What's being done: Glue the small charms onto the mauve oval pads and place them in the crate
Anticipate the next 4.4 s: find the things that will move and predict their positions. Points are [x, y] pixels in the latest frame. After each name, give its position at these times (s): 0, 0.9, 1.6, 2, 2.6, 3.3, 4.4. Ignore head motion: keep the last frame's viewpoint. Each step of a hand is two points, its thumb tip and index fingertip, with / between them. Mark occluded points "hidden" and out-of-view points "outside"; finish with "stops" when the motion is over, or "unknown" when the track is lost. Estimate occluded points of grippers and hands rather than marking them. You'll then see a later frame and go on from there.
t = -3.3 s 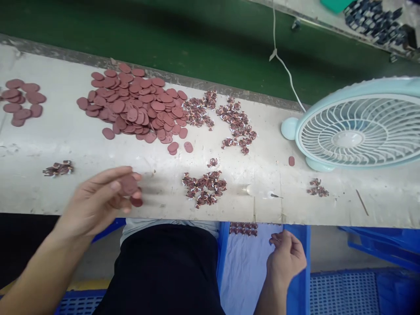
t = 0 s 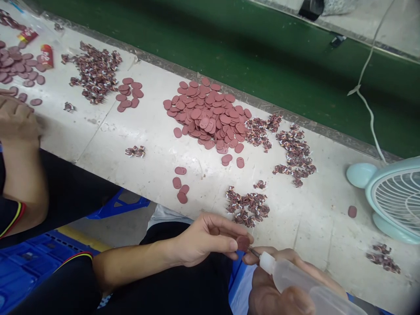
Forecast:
clear glue bottle: hidden [338, 277] [318, 245] stops
mauve oval pad: [243, 242] [240, 238] [227, 223] [227, 227] [226, 226] [229, 232] [242, 242]
small metal charm: hidden hidden hidden hidden [268, 224] [269, 237] [250, 238]
left hand: [242, 247]/[247, 234] [239, 242]/[244, 228] [225, 225]/[228, 214] [225, 229]/[229, 218] [224, 229]/[229, 218] [229, 237]/[233, 224] [241, 250]/[238, 248]

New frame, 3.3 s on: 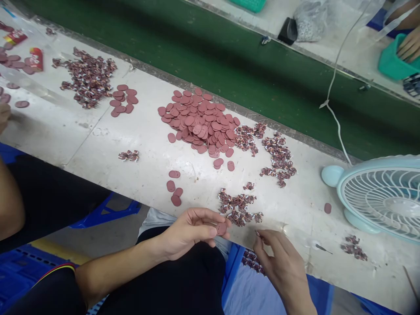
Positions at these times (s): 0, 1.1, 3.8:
mauve oval pad: [221, 228] [232, 237] [305, 299]
mauve oval pad: [174, 174] [174, 174] [176, 187]
small metal charm: [258, 234] [240, 234] [305, 299]
left hand: [221, 233]/[225, 222] [232, 245]/[229, 243] [181, 189]/[179, 179]
right hand: [258, 241]/[256, 236] [236, 238]/[238, 237] [304, 279]/[300, 279]

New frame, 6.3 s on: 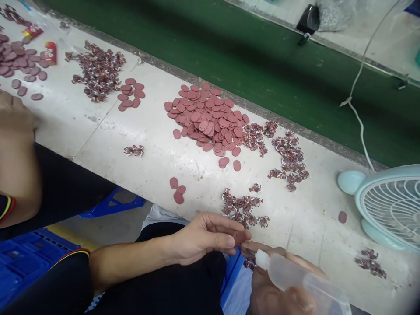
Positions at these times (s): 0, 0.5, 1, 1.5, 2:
clear glue bottle: [299, 280] [303, 234] stops
mauve oval pad: [239, 237] [230, 225] [226, 223] [231, 236] [237, 247]
small metal charm: hidden hidden [258, 219] [258, 263] [245, 249]
left hand: [237, 245]/[243, 228] [228, 230]/[234, 216] [224, 227]/[230, 215] [232, 241]/[237, 229] [234, 252]/[233, 242]
right hand: [318, 290]/[285, 249] [281, 224]/[270, 207] [262, 218]/[260, 217] [264, 269]/[266, 258] [240, 257]/[243, 244]

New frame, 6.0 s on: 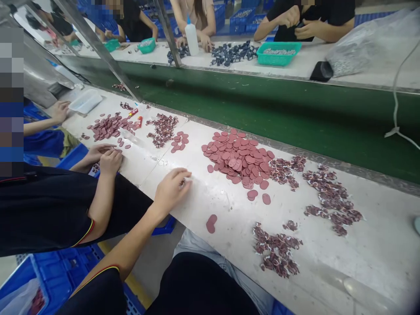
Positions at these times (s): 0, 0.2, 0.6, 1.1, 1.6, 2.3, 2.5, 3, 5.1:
clear glue bottle: [367, 296] [367, 296] [367, 296] [364, 293] [367, 303] [362, 304] [358, 305] hidden outside
mauve oval pad: [211, 227] [210, 228] hidden hidden hidden [236, 250] [249, 261] [275, 294] [271, 280]
left hand: [192, 182]/[193, 177] [215, 233]/[216, 224] [217, 232]/[220, 223] [237, 250]/[243, 240] [216, 226]/[222, 220] [240, 255]/[231, 250] [251, 264]/[249, 258] [278, 305]/[284, 298] [267, 281]/[272, 269]

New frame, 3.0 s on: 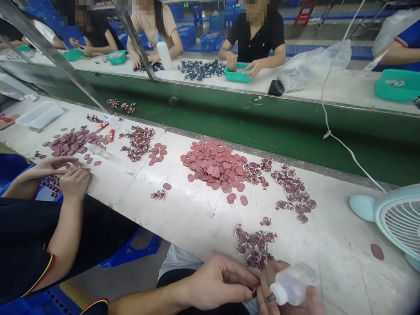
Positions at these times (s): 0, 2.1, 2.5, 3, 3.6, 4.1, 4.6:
clear glue bottle: hidden outside [349, 302] [355, 301] stops
mauve oval pad: [255, 290] [250, 276] [244, 266] [224, 245] [235, 258] [249, 271] [248, 268]
small metal charm: hidden hidden hidden [269, 259] [290, 275] [255, 269] [255, 265]
left hand: [257, 299]/[263, 292] [246, 278]/[251, 266] [241, 270]/[246, 258] [220, 247]/[226, 238] [235, 261]/[239, 249] [247, 283]/[245, 266] [248, 280]/[246, 275]

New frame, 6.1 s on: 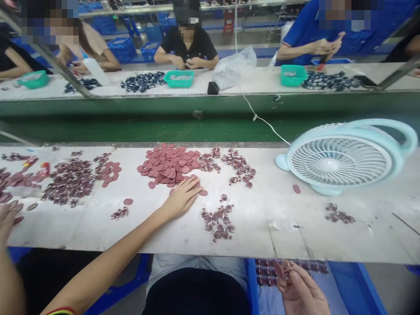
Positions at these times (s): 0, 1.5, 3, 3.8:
clear glue bottle: [283, 226] [283, 226] [230, 235] [234, 240]
mauve oval pad: [280, 270] [339, 305] hidden hidden
mauve oval pad: hidden [173, 218] [207, 238] [206, 237]
small metal charm: [285, 267] [339, 305] hidden hidden
bunch of mauve oval pads: [190, 186] [166, 203] stops
left hand: [194, 196]/[203, 189] [171, 222]/[172, 209] [203, 238]/[213, 231] [203, 238]/[212, 230]
right hand: [288, 269]/[287, 263] [327, 286]/[329, 288] [225, 232]/[227, 228] [229, 235]/[230, 230]

